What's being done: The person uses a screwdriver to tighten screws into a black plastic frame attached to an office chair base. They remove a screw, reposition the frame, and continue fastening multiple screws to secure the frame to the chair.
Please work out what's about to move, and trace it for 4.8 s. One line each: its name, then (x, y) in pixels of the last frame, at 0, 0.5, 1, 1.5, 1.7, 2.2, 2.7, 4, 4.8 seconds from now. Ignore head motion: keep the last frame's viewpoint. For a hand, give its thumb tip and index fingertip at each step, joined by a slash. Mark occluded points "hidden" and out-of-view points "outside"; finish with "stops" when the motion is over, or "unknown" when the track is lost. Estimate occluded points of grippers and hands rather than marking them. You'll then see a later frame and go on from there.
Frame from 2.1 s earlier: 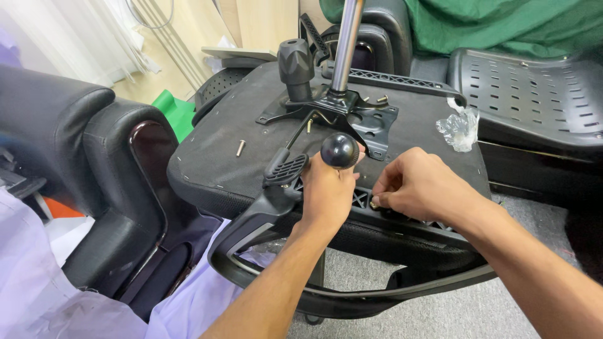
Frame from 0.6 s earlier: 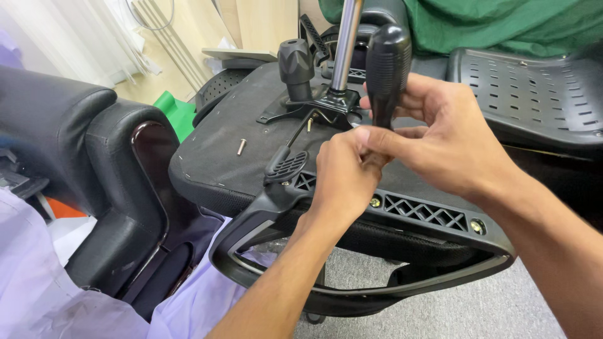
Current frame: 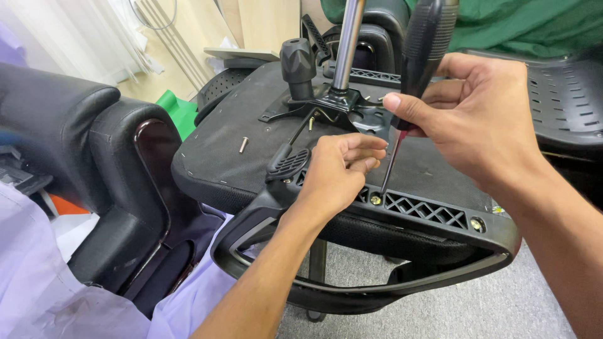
black-handled screwdriver: (413, 92) (405, 105) (403, 107) (404, 108) (406, 107) (406, 100) (398, 103) (383, 108) (389, 110)
left hand: (372, 163)/(385, 145) (385, 182)/(393, 162) (384, 177)/(396, 161) (387, 177)/(395, 165) (386, 173)/(394, 161) (388, 169)/(397, 159) (386, 175)/(393, 164) (393, 162)/(396, 159) (393, 163)/(390, 161)
right hand: (391, 97)/(397, 84) (382, 115)/(396, 101) (379, 114)/(401, 96) (390, 100)/(410, 92) (391, 91)/(406, 91) (390, 86)/(405, 75) (385, 93)/(393, 82) (370, 118)/(359, 97) (386, 116)/(368, 103)

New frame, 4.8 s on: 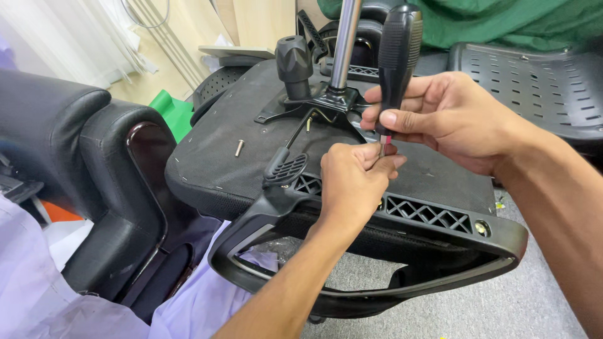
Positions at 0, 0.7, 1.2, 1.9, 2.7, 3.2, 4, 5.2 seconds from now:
left hand: (394, 163)/(391, 160) (388, 155)/(392, 153) (390, 160)/(397, 164) (397, 151)/(400, 150) (398, 155)/(396, 149) (391, 155)/(400, 150) (391, 156)/(397, 153) (393, 156)/(394, 153)
right hand: (386, 115)/(368, 102) (373, 121)/(363, 100) (363, 117)/(371, 112) (371, 117)/(363, 104) (378, 120)/(368, 100) (375, 120)/(367, 108) (380, 123)/(376, 112) (378, 125)/(367, 105)

